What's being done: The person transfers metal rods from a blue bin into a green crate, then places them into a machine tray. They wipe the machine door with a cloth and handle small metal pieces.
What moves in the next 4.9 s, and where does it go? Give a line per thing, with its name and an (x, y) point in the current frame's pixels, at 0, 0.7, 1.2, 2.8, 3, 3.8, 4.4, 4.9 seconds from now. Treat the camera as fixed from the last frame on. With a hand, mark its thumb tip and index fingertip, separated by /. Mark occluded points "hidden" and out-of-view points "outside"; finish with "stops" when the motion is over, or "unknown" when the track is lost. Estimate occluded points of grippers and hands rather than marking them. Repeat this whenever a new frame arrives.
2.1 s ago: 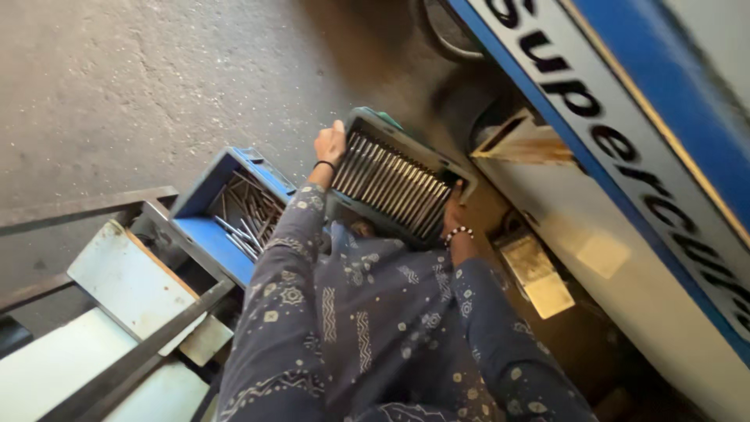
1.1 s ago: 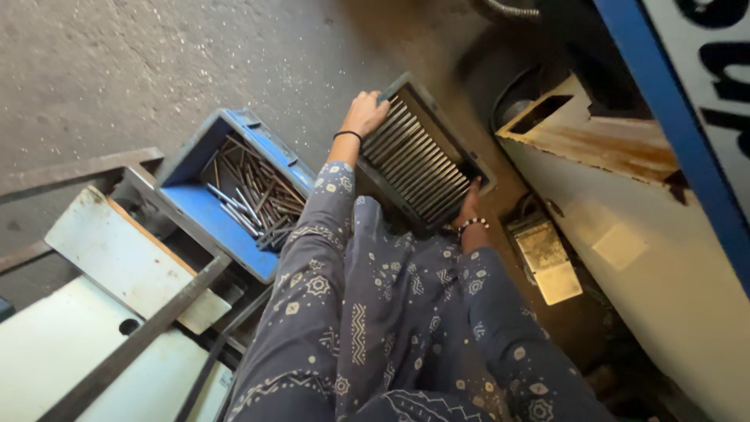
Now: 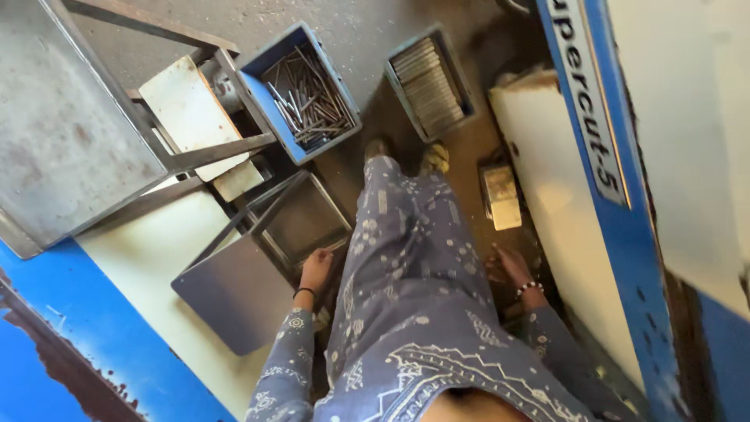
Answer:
empty green plastic crate: hidden (652, 417) (652, 417) (652, 417) (652, 417) (578, 331) outside outside
left hand: (332, 250)/(330, 248) (475, 266)/(480, 255) (641, 398)/(640, 391) (579, 356)/(582, 353) (558, 318)/(558, 317) (559, 318)/(557, 309) (647, 414)/(646, 412) outside
right hand: (493, 240)/(489, 248) (553, 401)/(549, 394) outside unknown

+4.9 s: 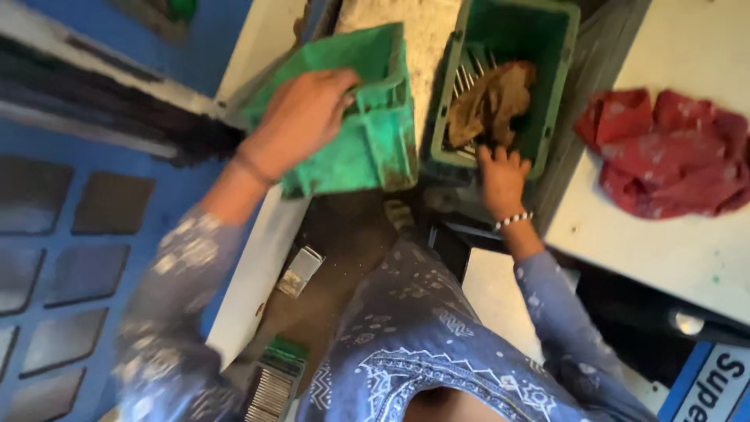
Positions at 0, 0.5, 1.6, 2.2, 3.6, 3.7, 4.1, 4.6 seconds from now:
empty green plastic crate: (337, 111) (408, 48) (432, 99) stops
blue sliding machine door with windows: (70, 258) (70, 258) (70, 258) (70, 258) (70, 258) (70, 258) (70, 258) outside
left hand: (348, 102)/(350, 91) (395, 131)/(401, 127) (349, 246)/(350, 233) (293, 316)/(290, 308) (136, 363)/(124, 372) (130, 369)/(119, 373) (162, 262)/(149, 252) (140, 91)/(164, 114)
right hand: (489, 172)/(485, 157) (485, 184)/(474, 165) (459, 155)/(461, 135) (376, 202)/(376, 192) (178, 171)/(186, 136) (189, 154)/(204, 139) (208, 132)/(216, 112) (223, 138)/(213, 128)

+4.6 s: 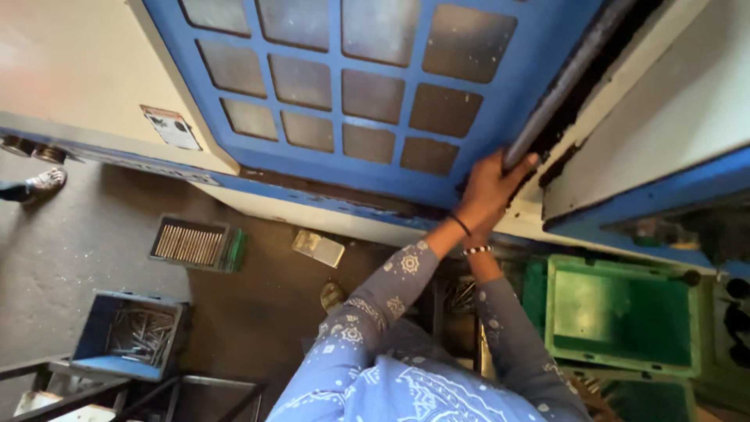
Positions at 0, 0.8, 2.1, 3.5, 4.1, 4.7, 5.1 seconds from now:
blue sliding machine door with windows: (352, 76) (311, 118) (318, 106) (323, 115) (322, 113) (325, 116) (327, 117)
left hand: (532, 160)/(510, 168) (407, 141)/(400, 156) (377, 130)/(370, 137) (375, 132)/(368, 141) (381, 131)/(371, 141) (385, 132)/(374, 141) (387, 136)/(376, 144)
right hand: (480, 185)/(480, 173) (374, 195)/(383, 176) (356, 200)/(355, 176) (352, 198)/(355, 171) (352, 192)/(355, 170) (356, 195)/(359, 170) (356, 199)/(360, 172)

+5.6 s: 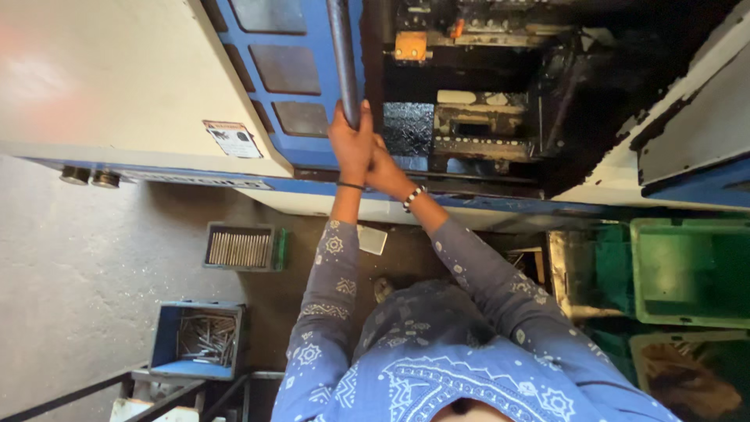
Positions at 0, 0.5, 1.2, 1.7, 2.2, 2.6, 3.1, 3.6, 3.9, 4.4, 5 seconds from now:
blue sliding machine door with windows: (291, 76) (269, 58) (238, 98) (284, 55) (308, 59) (311, 55) (319, 58) (307, 55) (313, 60) (309, 47) (309, 36)
left hand: (365, 102)/(357, 109) (366, 104)/(355, 101) (281, 107)/(273, 109) (367, 95)/(358, 94) (439, 90)/(418, 87) (460, 88)/(447, 82) (480, 94)/(471, 83) (469, 94)/(446, 78) stops
right hand: (352, 173)/(350, 143) (360, 174)/(363, 135) (536, 166)/(531, 147) (567, 165)/(566, 151) (525, 198)/(537, 172) (508, 208)/(519, 194) (507, 174)/(507, 166) (413, 146)/(416, 141) (418, 149)/(421, 145) (420, 148)/(424, 147) (418, 171)/(423, 167)

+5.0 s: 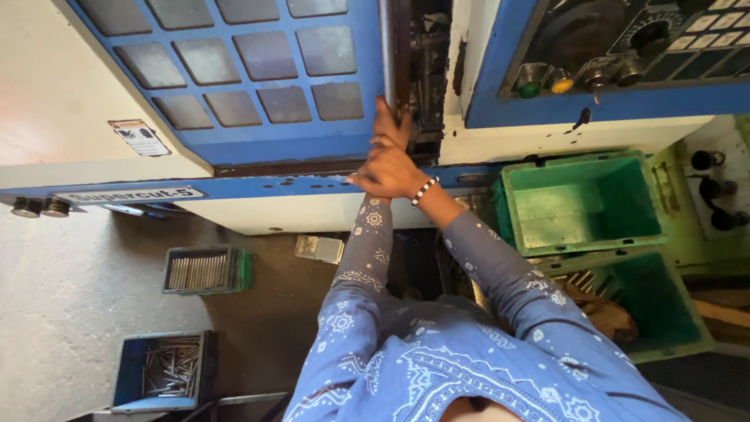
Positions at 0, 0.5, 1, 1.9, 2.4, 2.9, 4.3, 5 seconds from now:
blue sliding machine door with windows: (248, 73) (247, 76) (249, 78) (251, 78) (249, 80) (244, 74) (241, 82) (348, 65)
left hand: (405, 108)/(386, 98) (404, 109)/(385, 101) (405, 112)/(387, 103) (406, 112)/(389, 104) (405, 111)/(388, 104) (408, 114)/(386, 102) (396, 113)/(379, 105) (442, 155)/(441, 143)
right hand: (349, 184)/(360, 180) (352, 183)/(357, 179) (355, 181)/(362, 180) (357, 179)/(363, 178) (358, 179)/(362, 178) (360, 180)/(363, 177) (349, 185)/(354, 180) (493, 137)/(495, 125)

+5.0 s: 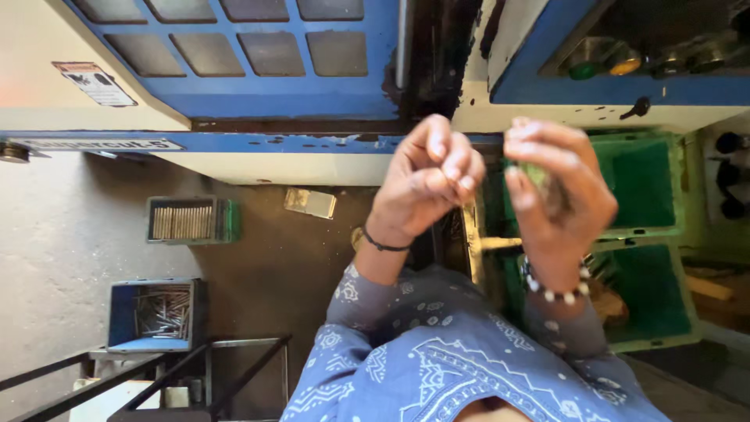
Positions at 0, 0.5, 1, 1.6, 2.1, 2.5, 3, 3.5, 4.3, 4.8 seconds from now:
left hand: (436, 177)/(435, 153) (471, 238)/(470, 206) (460, 251)/(462, 226) (457, 257)/(459, 224) (439, 240)/(431, 224) (431, 222)/(426, 204) (436, 218)/(442, 205) (423, 156)/(437, 143) (430, 162)/(446, 156) (421, 169)/(432, 150)
right hand: (505, 160)/(511, 144) (516, 234)/(532, 215) (522, 244)/(532, 224) (523, 250)/(529, 227) (463, 226)/(468, 206) (465, 206)/(469, 197) (461, 205)/(472, 196) (504, 141)/(500, 141) (462, 153)/(463, 149) (448, 149)/(452, 145)

